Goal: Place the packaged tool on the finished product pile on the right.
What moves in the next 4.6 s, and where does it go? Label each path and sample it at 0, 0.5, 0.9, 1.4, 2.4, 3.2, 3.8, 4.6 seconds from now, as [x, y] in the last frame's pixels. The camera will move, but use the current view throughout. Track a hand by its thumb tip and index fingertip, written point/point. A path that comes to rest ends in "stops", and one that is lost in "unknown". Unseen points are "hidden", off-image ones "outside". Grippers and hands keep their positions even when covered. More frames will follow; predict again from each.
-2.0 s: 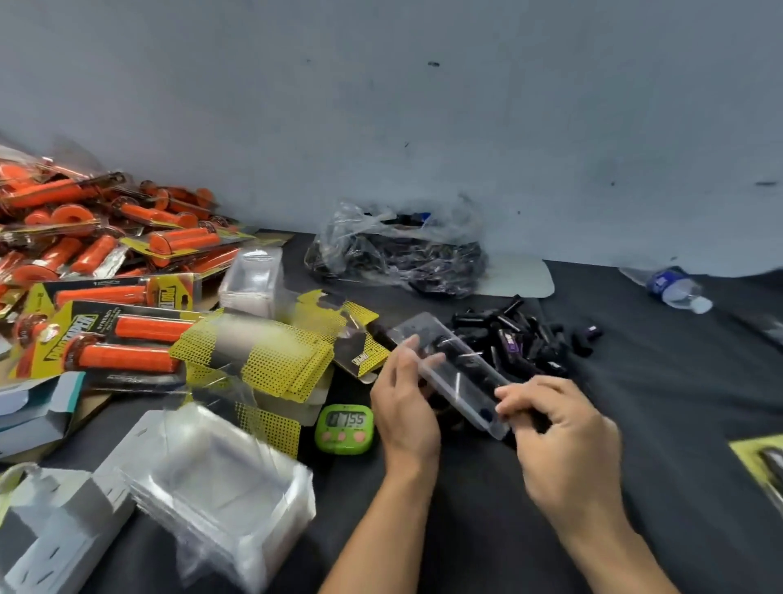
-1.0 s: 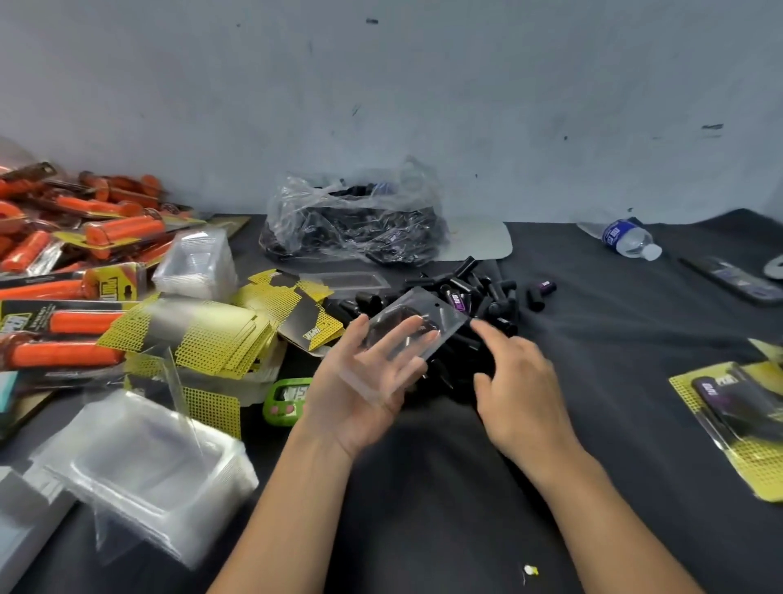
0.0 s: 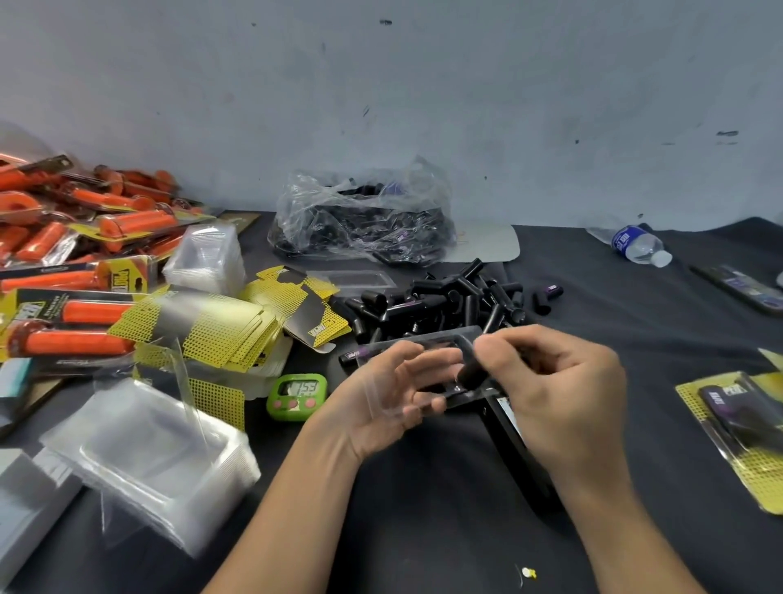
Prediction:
clear plastic blister shell: [418, 371] [422, 389] [417, 383] [419, 382] [432, 397] [427, 382] [446, 400] [370, 360]
black angled tool with purple label: [480, 371] [449, 365] [432, 395] [424, 389] [447, 390] [433, 379] [445, 400] [358, 337]
left hand: [430, 351]/[462, 362] [448, 356]/[464, 386] [446, 367]/[451, 381] [441, 367]/[442, 381] [462, 379]/[478, 403] [453, 381]/[487, 395] [451, 364]/[454, 343] [333, 316]/[350, 307]
right hand: [486, 336]/[483, 350] [444, 378]/[442, 342] [445, 378]/[438, 369] [437, 389]/[422, 375] [463, 343]/[478, 370] [440, 375]/[462, 367] [444, 380]/[467, 385] [348, 310]/[348, 317]

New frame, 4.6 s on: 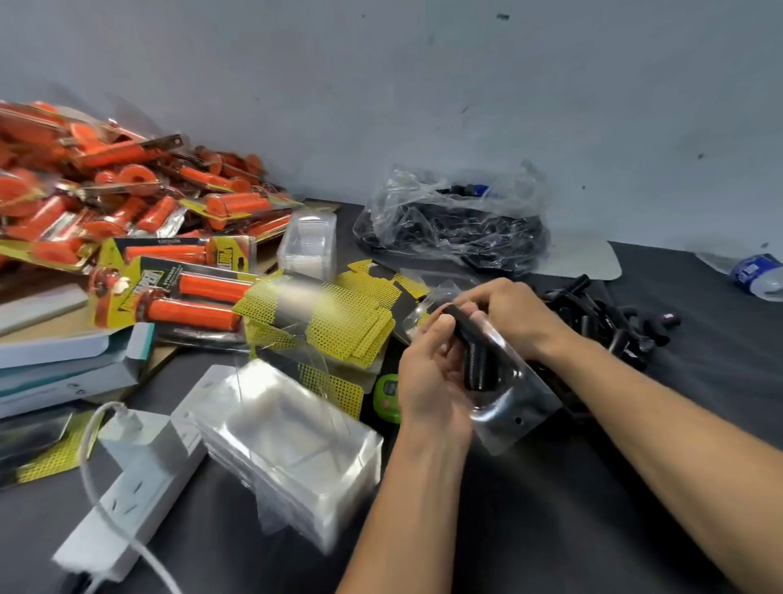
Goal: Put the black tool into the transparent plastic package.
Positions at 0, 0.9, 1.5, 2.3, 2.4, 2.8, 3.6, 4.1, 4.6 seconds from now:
clear plastic blister shell: [487, 374] [501, 382] [513, 398] [504, 377] [506, 372] [509, 372] [585, 391] [616, 393] [595, 384]
black angled tool with purple label: [475, 347] [494, 371] [514, 396] hidden hidden hidden hidden hidden hidden
yellow and black card with white back: [398, 300] [596, 336] [553, 396] [515, 430] [511, 425] [521, 422] [586, 423] [608, 414] [591, 421]
left hand: [454, 322]/[465, 313] [485, 344]/[482, 335] [519, 358]/[510, 345] [489, 355]/[483, 338] [488, 357]/[482, 341] [496, 355]/[491, 340] [566, 382]/[559, 362] [564, 371]/[586, 378] [543, 375]/[594, 388]
right hand: [458, 316]/[454, 323] [660, 389]/[638, 369] [565, 456]/[559, 420] [537, 487]/[541, 397] [533, 500]/[537, 411] [515, 470]/[549, 391] [562, 440]/[637, 378] [575, 427]/[641, 386] [609, 457]/[614, 399]

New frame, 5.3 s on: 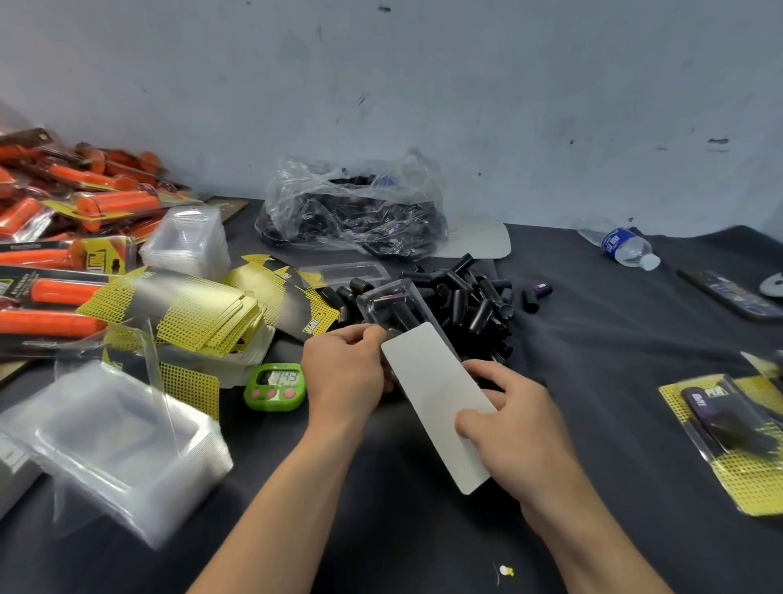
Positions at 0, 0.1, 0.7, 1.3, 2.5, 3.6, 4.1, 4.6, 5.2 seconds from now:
clear plastic blister shell: [410, 331] [411, 330] [440, 335] [452, 339] [433, 318] [467, 315] [443, 328] [416, 367] [413, 373]
black angled tool with purple label: hidden hidden hidden hidden [433, 318] [468, 304] hidden hidden hidden
yellow and black card with white back: [442, 407] [436, 404] [462, 418] [491, 393] [480, 436] [486, 419] [462, 423] [423, 383] [417, 378]
left hand: [375, 337]/[397, 334] [382, 336]/[400, 333] [409, 347]/[414, 326] [445, 384]/[436, 336] [416, 366]/[412, 327] [438, 371]/[443, 309] [436, 347]/[417, 296] [387, 310]/[395, 313] [387, 315]/[393, 304]
right hand: [460, 416]/[456, 371] [451, 408]/[447, 373] [460, 400]/[464, 374] [495, 378]/[499, 364] [482, 392]/[477, 394] [485, 369]/[491, 402] [458, 366]/[461, 411] [446, 423]/[423, 416] [449, 400]/[441, 428]

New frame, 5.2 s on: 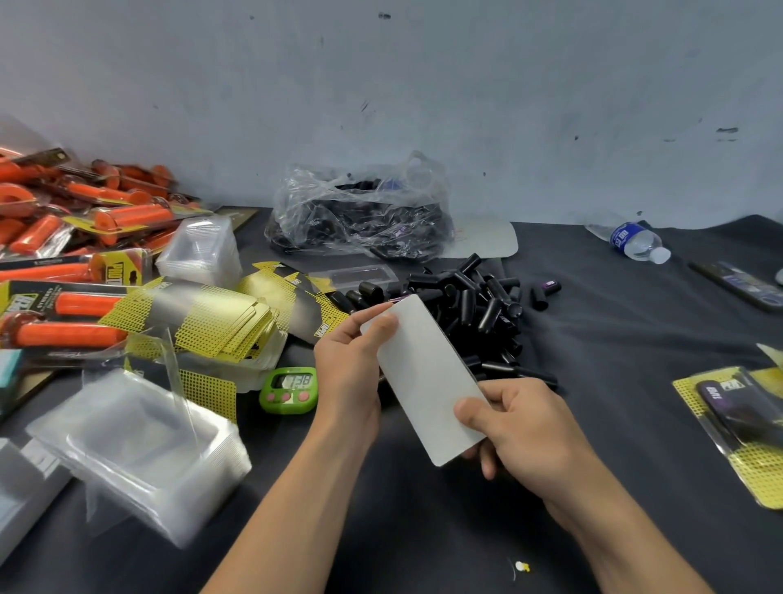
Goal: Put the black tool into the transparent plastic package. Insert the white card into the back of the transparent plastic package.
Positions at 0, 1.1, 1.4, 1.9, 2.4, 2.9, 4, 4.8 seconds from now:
clear plastic blister shell: [423, 374] [416, 355] [425, 343] [441, 351] [410, 345] [392, 339] [381, 326] [403, 319]
black angled tool with purple label: hidden [417, 343] [412, 346] [429, 343] [402, 338] [383, 331] [363, 321] [387, 321]
yellow and black card with white back: [427, 378] [413, 361] [428, 348] [442, 355] [411, 349] [392, 341] [381, 329] [404, 321]
black stapler: hidden hidden hidden hidden [515, 433] [508, 407] [460, 433] [444, 438]
left hand: [396, 317]/[401, 306] [432, 345]/[465, 305] [436, 354]/[460, 302] [457, 342]/[483, 334] [426, 335]/[436, 324] [407, 328]/[421, 320] [381, 310]/[403, 297] [424, 317]/[441, 298]
right hand: [460, 399]/[453, 427] [433, 408]/[444, 397] [451, 396]/[466, 358] [451, 395]/[456, 360] [492, 402]/[538, 416] [505, 439]/[506, 338] [458, 484]/[436, 416] [432, 460]/[420, 401]

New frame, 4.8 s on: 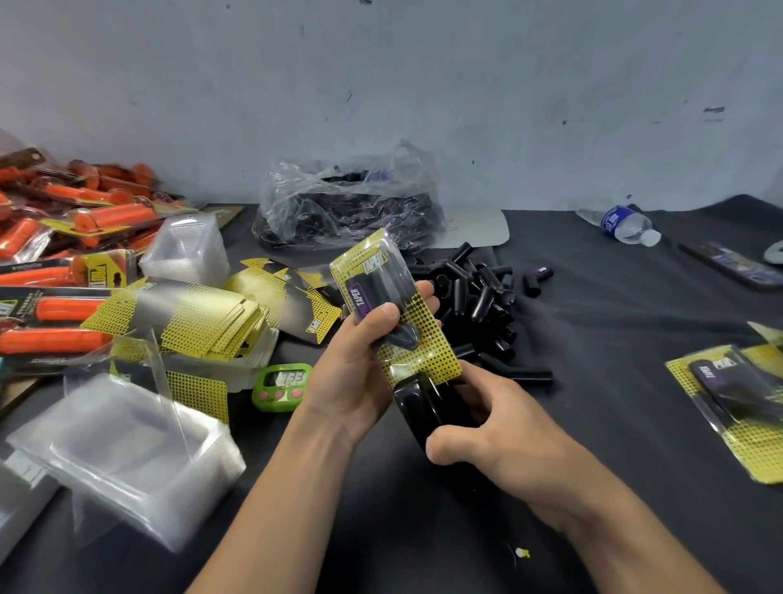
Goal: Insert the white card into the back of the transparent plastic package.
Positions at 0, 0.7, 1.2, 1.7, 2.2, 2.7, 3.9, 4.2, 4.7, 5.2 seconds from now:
clear plastic blister shell: [394, 310] [393, 310] [396, 315] [398, 318] [374, 320] [421, 332] [476, 298] [481, 297] [480, 303] [485, 303]
black angled tool with purple label: [378, 312] [378, 313] [382, 317] [385, 318] [361, 316] [407, 325] [481, 298] [487, 294] [485, 295] [494, 295]
yellow and black card with white back: [395, 312] [393, 313] [398, 317] [400, 321] [377, 322] [425, 337] [491, 298] [496, 298] [494, 303] [507, 301]
black stapler: [440, 429] [440, 429] [440, 427] [447, 432] [479, 427] [503, 438] stops
left hand: [414, 307]/[432, 287] [407, 305]/[427, 285] [409, 307]/[431, 288] [408, 312]/[428, 294] [387, 305]/[406, 291] [431, 319]/[455, 315] [463, 345]/[476, 341] [464, 359]/[467, 351] [458, 365]/[459, 347] [455, 352]/[464, 350]
right hand: [429, 451]/[415, 392] [426, 448]/[417, 399] [427, 438]/[418, 399] [428, 431]/[417, 406] [468, 429]/[444, 419] [479, 349]/[474, 349] [501, 348]/[492, 336] [503, 348]/[504, 334] [497, 358]/[505, 339] [507, 346]/[505, 340]

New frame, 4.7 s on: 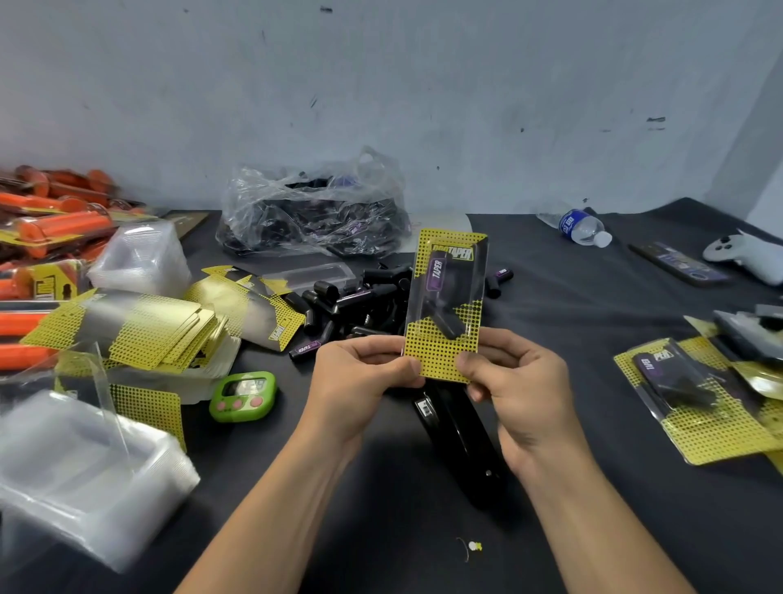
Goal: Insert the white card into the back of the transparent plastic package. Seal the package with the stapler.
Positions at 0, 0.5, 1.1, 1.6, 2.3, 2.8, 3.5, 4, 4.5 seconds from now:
clear plastic blister shell: [445, 305] [450, 305] [711, 354] [678, 327] stops
black angled tool with purple label: [439, 298] [447, 297] outside hidden hidden hidden hidden hidden hidden
yellow and black card with white back: [445, 305] [457, 303] outside outside hidden hidden hidden hidden hidden
clear plastic blister shell: [55, 399] [55, 399] [55, 399] [55, 399] [55, 399] [47, 407] [348, 368] [328, 377] [323, 376]
left hand: [415, 367]/[415, 349] [412, 354]/[419, 352] outside/[761, 383] [578, 369]/[589, 360] unknown
right hand: [452, 358]/[458, 340] [462, 347]/[458, 340] outside [599, 403]/[582, 371] [149, 331]/[171, 280] [36, 368]/[135, 385] [364, 366]/[361, 385] [391, 400]/[363, 385] [401, 387]/[389, 367]

